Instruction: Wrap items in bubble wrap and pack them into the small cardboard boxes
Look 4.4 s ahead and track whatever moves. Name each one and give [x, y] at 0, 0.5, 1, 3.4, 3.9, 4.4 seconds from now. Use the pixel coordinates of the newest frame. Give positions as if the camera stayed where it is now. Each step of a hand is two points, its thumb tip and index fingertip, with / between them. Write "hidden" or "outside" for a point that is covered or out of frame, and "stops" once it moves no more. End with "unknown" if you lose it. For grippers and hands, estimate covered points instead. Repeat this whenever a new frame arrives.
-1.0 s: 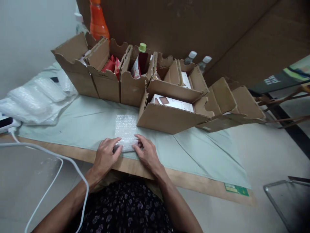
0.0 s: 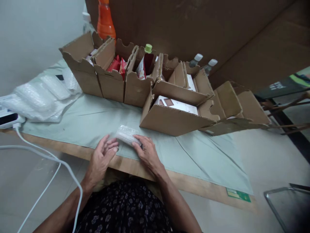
bubble-wrapped item: [127, 137] [126, 147] [202, 107] hidden hidden hidden
small cardboard box holding a white carton: [177, 115] [177, 115] [177, 115] [177, 115] [179, 115] [182, 110]
left hand: [116, 145]/[110, 134] [126, 148]/[124, 142] [131, 147]/[130, 140] [143, 124]/[145, 121] [160, 119]/[148, 101] [155, 127]/[145, 108]
right hand: [132, 143]/[130, 137] [134, 152]/[136, 139] [217, 109]/[211, 104] unknown

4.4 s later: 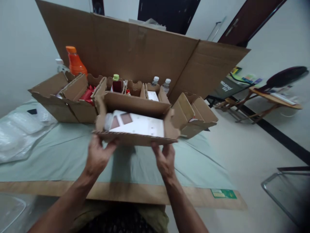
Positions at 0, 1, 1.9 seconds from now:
small cardboard box holding a white carton: [136, 125] [167, 150] hidden
left hand: [118, 143]/[110, 128] [141, 151]/[141, 144] [142, 154]/[145, 149]
right hand: [154, 146]/[157, 135] [176, 165]/[194, 146] unknown

